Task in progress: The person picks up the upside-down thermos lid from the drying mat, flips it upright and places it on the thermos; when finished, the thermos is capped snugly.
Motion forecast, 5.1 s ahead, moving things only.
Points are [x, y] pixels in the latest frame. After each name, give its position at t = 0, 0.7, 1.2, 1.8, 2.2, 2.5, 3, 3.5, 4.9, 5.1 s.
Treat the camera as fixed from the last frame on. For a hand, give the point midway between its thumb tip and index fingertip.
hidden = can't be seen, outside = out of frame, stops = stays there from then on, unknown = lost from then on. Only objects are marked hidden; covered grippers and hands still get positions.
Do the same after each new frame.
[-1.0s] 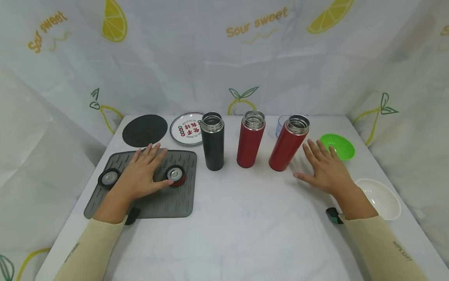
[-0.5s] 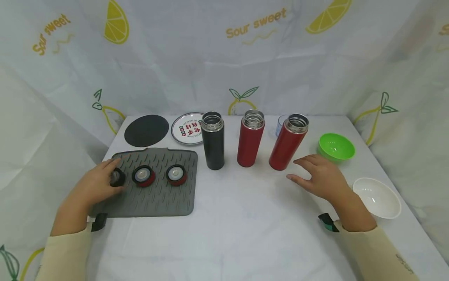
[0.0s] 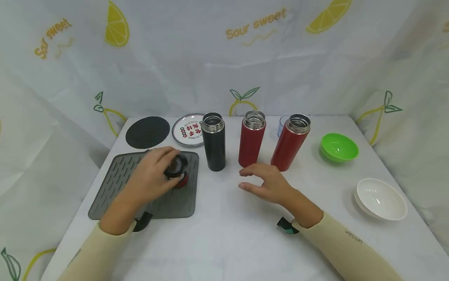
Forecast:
black thermos lid: [176, 165] [226, 173] [203, 109] [211, 114] stops
left hand: [192, 167] [230, 164] [209, 110] [218, 113] [218, 113] [217, 116] [213, 114] [217, 116] [222, 116] [213, 114]
right hand: [246, 181] [233, 172] [223, 142] stops

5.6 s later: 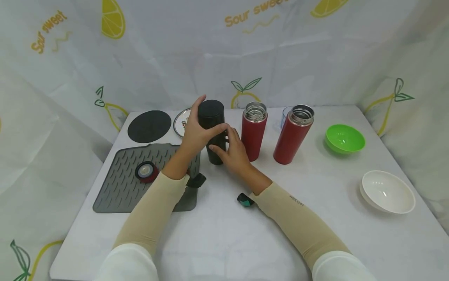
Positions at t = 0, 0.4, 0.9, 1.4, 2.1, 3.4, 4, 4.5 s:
red thermos lid: [147, 172] [147, 172] [147, 172] [147, 172] [147, 172] [222, 162] [235, 155] [229, 140]
left hand: [217, 108] [199, 112] [214, 107] [210, 111] [215, 111] [234, 161] [236, 148] [239, 137]
right hand: [221, 134] [221, 134] [221, 134] [221, 134] [220, 134] [235, 160] [242, 156] [255, 147]

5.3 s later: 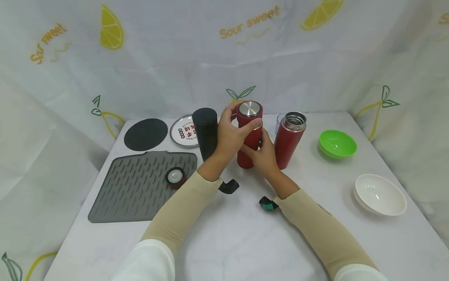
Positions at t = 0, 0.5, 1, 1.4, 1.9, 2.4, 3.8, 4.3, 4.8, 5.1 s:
left hand: [257, 110] [255, 113] [261, 111] [250, 114] [261, 108] [252, 116] [255, 116] [254, 115] [258, 115] [250, 130]

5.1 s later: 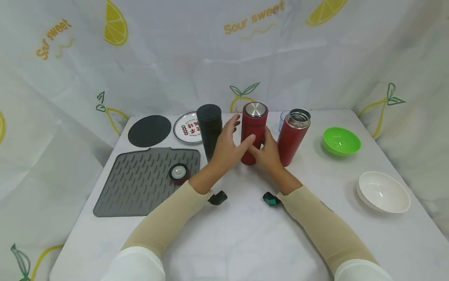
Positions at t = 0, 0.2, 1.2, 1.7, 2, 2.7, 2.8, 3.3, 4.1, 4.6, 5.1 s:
red thermos lid: [179, 173] [179, 173] [209, 166] [242, 159] [245, 155] [248, 152] [248, 152] [278, 132] [301, 111] [300, 115] [299, 114]
left hand: [254, 127] [238, 156] [217, 167] [250, 159] [248, 152] [252, 151] [254, 150] [286, 131] [308, 108] [307, 112] [305, 112]
right hand: [255, 132] [255, 133] [251, 155] [250, 154] [252, 154] [252, 152] [254, 152] [312, 123] [298, 128] stops

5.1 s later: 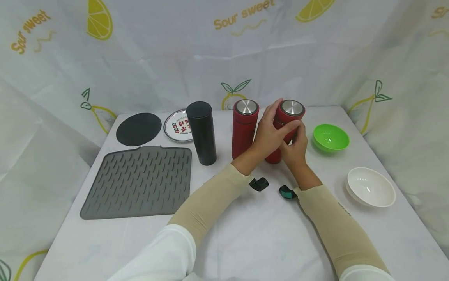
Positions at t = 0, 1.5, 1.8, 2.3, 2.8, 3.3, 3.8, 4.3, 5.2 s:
left hand: [296, 110] [287, 107] [284, 103] [294, 112] stops

